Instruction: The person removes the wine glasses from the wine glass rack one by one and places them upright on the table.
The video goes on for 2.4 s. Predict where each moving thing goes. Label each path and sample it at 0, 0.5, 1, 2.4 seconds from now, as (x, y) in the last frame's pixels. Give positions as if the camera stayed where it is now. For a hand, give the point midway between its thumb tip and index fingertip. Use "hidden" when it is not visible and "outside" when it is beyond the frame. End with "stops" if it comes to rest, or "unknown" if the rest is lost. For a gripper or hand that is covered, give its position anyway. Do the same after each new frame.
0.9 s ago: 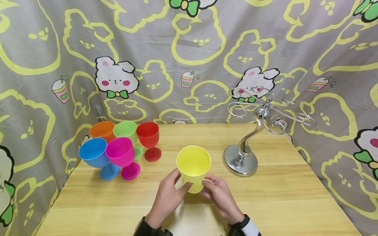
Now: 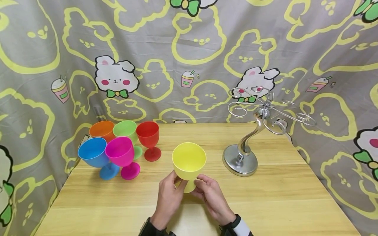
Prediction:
yellow plastic wine glass: (189, 166) (180, 163) (161, 164) (146, 155)
left hand: (192, 176) (184, 174) (166, 173) (154, 166)
right hand: (196, 182) (199, 178) (225, 172) (229, 178)

